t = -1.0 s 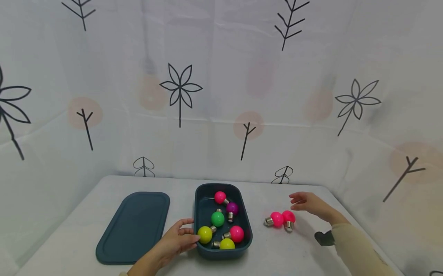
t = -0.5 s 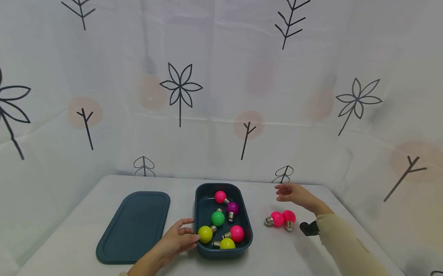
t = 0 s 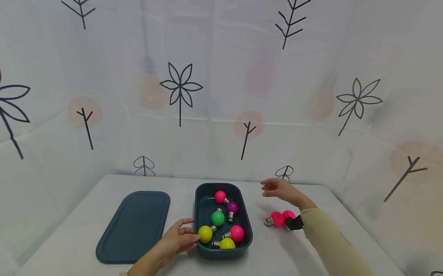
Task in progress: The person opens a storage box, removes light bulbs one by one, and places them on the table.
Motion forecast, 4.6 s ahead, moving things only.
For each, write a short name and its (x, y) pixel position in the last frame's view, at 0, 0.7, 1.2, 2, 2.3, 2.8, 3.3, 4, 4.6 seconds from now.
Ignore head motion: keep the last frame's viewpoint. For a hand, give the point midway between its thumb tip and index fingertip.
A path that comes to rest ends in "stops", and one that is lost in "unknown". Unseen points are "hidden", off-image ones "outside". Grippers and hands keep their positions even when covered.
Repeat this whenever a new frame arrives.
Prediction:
pink light bulb: (221, 197) (221, 197) (221, 197) (221, 197) (218, 197) (215, 202) (213, 202) (213, 189) (225, 191)
right hand: (268, 190) (248, 186) (234, 185) (227, 192) (226, 194) (221, 201) (220, 201) (220, 190) (232, 191)

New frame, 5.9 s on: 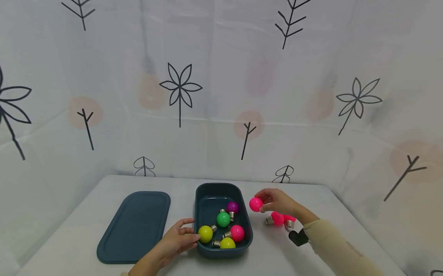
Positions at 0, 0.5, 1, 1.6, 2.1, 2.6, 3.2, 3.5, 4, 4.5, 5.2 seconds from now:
pink light bulb: (256, 204) (258, 209) (260, 212) stops
purple light bulb: (233, 209) (233, 209) (233, 209) (233, 209) (233, 209) (233, 209) (233, 209) (233, 209) (233, 209) (232, 208) (224, 210)
right hand: (263, 205) (265, 209) (266, 212) (266, 213) (267, 209) (265, 202) (253, 197) (246, 196) (235, 200) (233, 205) (229, 207)

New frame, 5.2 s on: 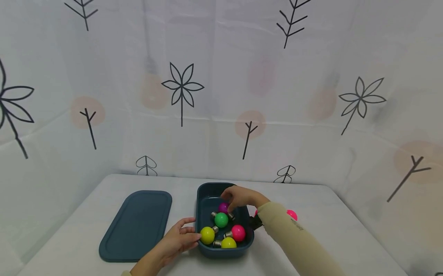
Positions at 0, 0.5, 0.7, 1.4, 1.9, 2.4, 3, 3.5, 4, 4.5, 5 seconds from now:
purple light bulb: (225, 209) (219, 213) (218, 214) (220, 203) (230, 201) (243, 203) (259, 209) (263, 217) (263, 223) (262, 225) (261, 226)
right hand: (230, 206) (225, 213) (224, 214) (226, 203) (236, 200) (251, 203) (265, 209) (270, 217) (271, 224) stops

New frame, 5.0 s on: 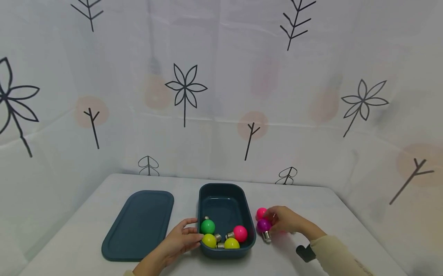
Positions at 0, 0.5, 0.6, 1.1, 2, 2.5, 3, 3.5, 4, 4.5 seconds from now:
green light bulb: (208, 226) (208, 226) (208, 226) (208, 226) (208, 226) (208, 226) (208, 226) (207, 226) (207, 225) (213, 216)
right hand: (274, 227) (274, 219) (273, 216) (260, 204) (228, 202) (218, 208) (213, 219) (214, 226) (214, 226) (219, 217)

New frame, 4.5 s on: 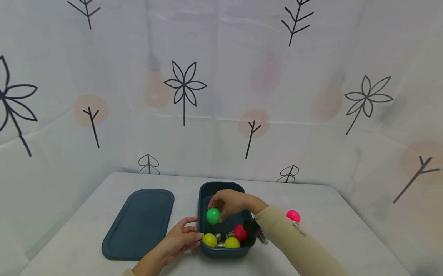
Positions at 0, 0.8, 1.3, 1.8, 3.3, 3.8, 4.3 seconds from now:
green light bulb: (213, 215) (231, 209) (246, 208) (260, 210) (273, 235) (274, 237) (272, 241)
right hand: (219, 217) (237, 210) (252, 208) (266, 210) (279, 236) (279, 237) (282, 227)

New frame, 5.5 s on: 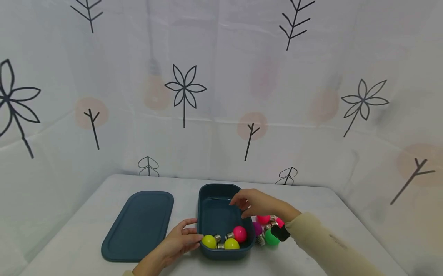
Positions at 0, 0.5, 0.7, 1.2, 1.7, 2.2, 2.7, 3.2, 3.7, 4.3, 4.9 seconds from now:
yellow light bulb: (209, 242) (209, 242) (209, 242) (209, 242) (209, 241) (209, 242) (214, 230) (226, 222) (242, 219) (264, 220) (279, 225)
right hand: (242, 213) (226, 214) (221, 217) (214, 228) (215, 240) (215, 243) (221, 231) (233, 223) (249, 220) (271, 222) (287, 227)

